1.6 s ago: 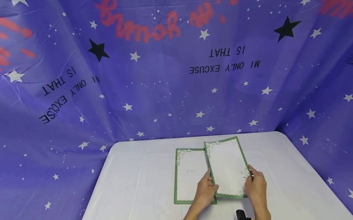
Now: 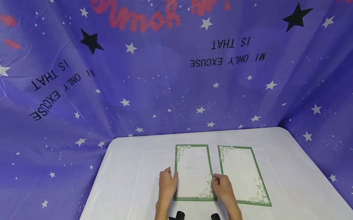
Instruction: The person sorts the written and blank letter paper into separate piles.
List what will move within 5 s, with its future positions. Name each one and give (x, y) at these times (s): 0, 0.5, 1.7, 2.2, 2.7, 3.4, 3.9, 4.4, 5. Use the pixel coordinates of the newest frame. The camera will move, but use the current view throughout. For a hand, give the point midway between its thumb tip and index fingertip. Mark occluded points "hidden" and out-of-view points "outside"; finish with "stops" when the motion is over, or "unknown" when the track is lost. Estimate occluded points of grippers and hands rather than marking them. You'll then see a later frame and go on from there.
written green-bordered letter paper: (194, 172) (194, 172) (144, 172) (143, 175) stops
written green-bordered letter paper: hidden hidden (194, 172) (194, 172) (194, 172) (194, 172) (194, 172) (194, 171) (161, 162)
left hand: (175, 172) (176, 176) (128, 179) (127, 188) (135, 181) (172, 175) (176, 176) (179, 172) (141, 169)
right hand: (215, 179) (212, 180) (160, 175) (159, 179) (187, 174) (214, 180) (213, 180) (212, 177) (182, 167)

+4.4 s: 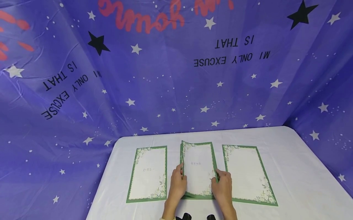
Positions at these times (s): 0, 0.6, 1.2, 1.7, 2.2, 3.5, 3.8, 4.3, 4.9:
written green-bordered letter paper: (199, 169) (166, 161) (148, 174) stops
blank green-bordered letter paper: hidden (199, 170) (199, 170) (199, 170) (199, 170) (213, 166) (235, 167) (247, 172) (247, 173)
left hand: (184, 170) (146, 167) (129, 184) (134, 181) (176, 170) (197, 171) (219, 176) (230, 179) (222, 171)
right hand: (216, 176) (187, 166) (165, 179) unknown

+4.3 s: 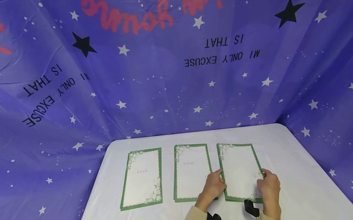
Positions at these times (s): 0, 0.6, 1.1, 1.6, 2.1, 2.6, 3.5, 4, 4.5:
written green-bordered letter paper: (193, 171) (193, 171) (193, 171) (189, 173) (190, 170) (177, 163) (140, 177) stops
left hand: (224, 178) (216, 172) (180, 171) (176, 175) (179, 171) (163, 165) (124, 186) (125, 188) (160, 171)
right hand: (265, 177) (253, 170) (212, 176) (213, 180) (211, 175) (197, 166) (158, 181) (162, 177) (207, 165)

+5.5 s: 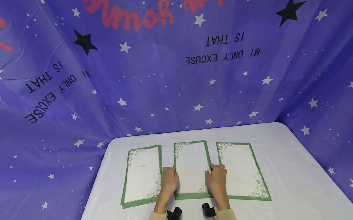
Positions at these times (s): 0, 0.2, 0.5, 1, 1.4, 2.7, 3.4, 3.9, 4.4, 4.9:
blank green-bordered letter paper: (192, 168) (191, 167) (198, 165) (233, 167) (240, 169) (242, 171) (242, 171) hidden hidden hidden
blank green-bordered letter paper: hidden hidden hidden (193, 170) (193, 170) (192, 170) (198, 169) (234, 167) (244, 173) (243, 172)
left hand: (175, 170) (176, 169) (184, 166) (220, 177) (227, 186) unknown
right hand: (210, 169) (210, 166) (218, 163) (255, 165) (263, 174) (211, 172) (216, 167) (256, 165) (268, 174) (254, 172)

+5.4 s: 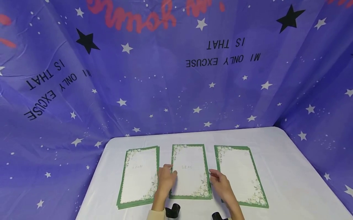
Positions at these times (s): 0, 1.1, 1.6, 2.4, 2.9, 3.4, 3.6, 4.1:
written green-bordered letter paper: (190, 171) (187, 170) (151, 169) (139, 176) stops
left hand: (175, 171) (171, 168) (133, 170) (121, 180) (162, 167) (170, 171) (170, 172) unknown
right hand: (211, 176) (205, 174) (170, 171) (158, 177) (196, 163) (207, 169) (207, 170) unknown

